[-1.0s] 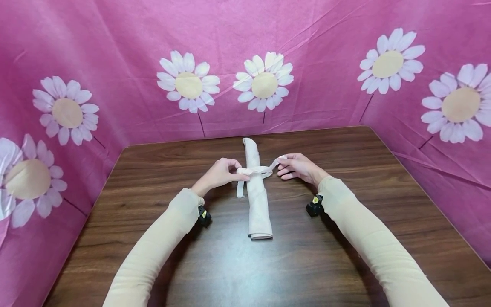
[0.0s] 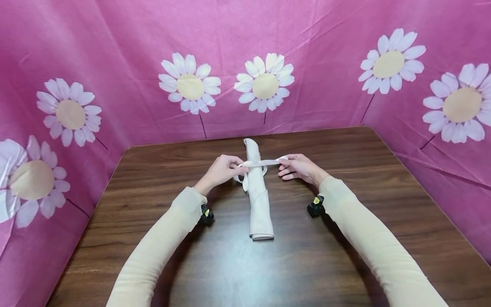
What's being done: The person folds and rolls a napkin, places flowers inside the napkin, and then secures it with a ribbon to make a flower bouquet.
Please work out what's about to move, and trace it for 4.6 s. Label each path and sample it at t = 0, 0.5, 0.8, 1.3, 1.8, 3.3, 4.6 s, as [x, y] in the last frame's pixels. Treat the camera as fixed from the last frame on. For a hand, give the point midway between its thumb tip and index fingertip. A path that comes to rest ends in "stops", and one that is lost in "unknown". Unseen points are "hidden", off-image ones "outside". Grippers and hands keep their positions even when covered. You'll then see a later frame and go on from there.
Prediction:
cream fabric ribbon: [255, 164] [255, 166] [256, 166] [255, 168] [255, 168] [255, 174] [255, 177]
left hand: [252, 170] [246, 165] [243, 166] [246, 175] [244, 176] [251, 175] [244, 181]
right hand: [285, 162] [284, 162] [285, 162] [288, 149] [292, 142] [272, 168] [270, 177]

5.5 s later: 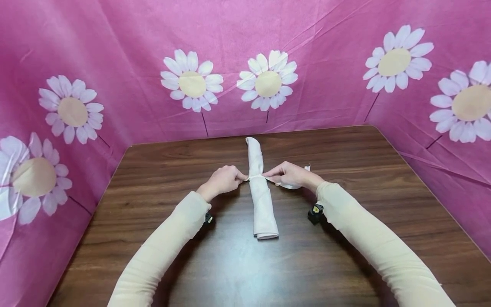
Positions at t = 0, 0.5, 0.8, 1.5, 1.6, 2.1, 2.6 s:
left hand: [249, 180] [240, 188] [232, 198] [236, 221] [240, 223] [245, 229] [249, 237]
right hand: [272, 178] [286, 183] [295, 193] [294, 219] [292, 218] [285, 209] [288, 210]

